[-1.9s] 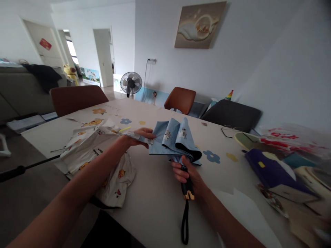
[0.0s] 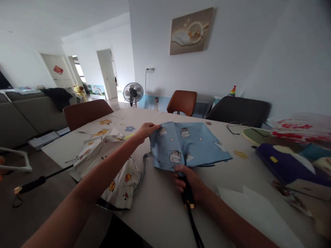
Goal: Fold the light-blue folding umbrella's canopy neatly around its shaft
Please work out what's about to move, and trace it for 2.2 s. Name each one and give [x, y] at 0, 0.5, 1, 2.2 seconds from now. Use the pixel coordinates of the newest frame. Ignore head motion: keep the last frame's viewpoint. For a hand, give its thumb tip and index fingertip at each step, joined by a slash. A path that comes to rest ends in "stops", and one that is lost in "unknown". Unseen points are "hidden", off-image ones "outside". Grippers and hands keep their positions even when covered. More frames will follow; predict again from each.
left hand: [161, 125]/[158, 130] [156, 126]/[153, 132] [152, 127]/[150, 132] [179, 126]/[177, 126]

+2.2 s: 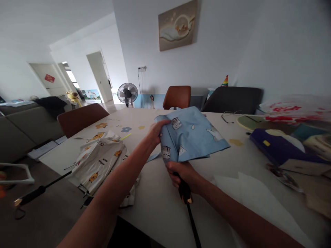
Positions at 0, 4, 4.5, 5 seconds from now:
right hand: [166, 165]/[172, 171] [169, 163]/[174, 160] [167, 160]/[171, 157] [176, 159]/[173, 158]

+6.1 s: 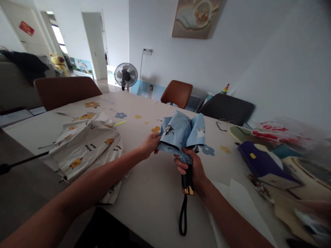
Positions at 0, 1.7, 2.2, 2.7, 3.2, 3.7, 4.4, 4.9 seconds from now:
light-blue folding umbrella: [181, 138] [166, 144] [166, 146] [165, 143] [167, 144] [171, 143] [168, 145] [168, 143]
right hand: [182, 149]/[181, 155] [164, 160]/[161, 172] [160, 163]/[164, 169] [164, 156]/[168, 164] [166, 154]/[169, 163] [174, 152]/[170, 166] [167, 162]/[168, 173] [165, 165]/[169, 179]

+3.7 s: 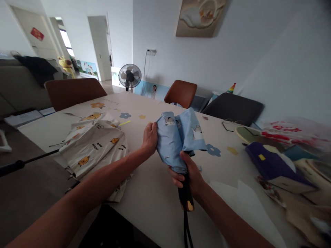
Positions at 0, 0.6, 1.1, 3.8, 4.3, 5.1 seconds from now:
light-blue folding umbrella: [176, 143] [173, 145] [173, 143] [174, 134] [186, 135] [197, 135]
right hand: [179, 152]/[176, 166] [173, 162]/[173, 172] [170, 165]/[174, 178] [167, 159]/[166, 148] [169, 159]/[172, 152] [175, 157]/[178, 160]

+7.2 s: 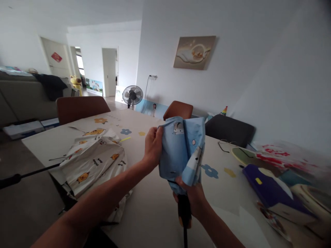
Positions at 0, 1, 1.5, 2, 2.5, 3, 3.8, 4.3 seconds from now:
light-blue folding umbrella: [181, 155] [186, 154] [179, 153] [172, 151] [169, 144] [165, 143] [189, 169] [187, 175]
left hand: [162, 127]/[163, 135] [175, 147]/[175, 137] unknown
right hand: [173, 178]/[180, 181] [173, 171]/[177, 177] unknown

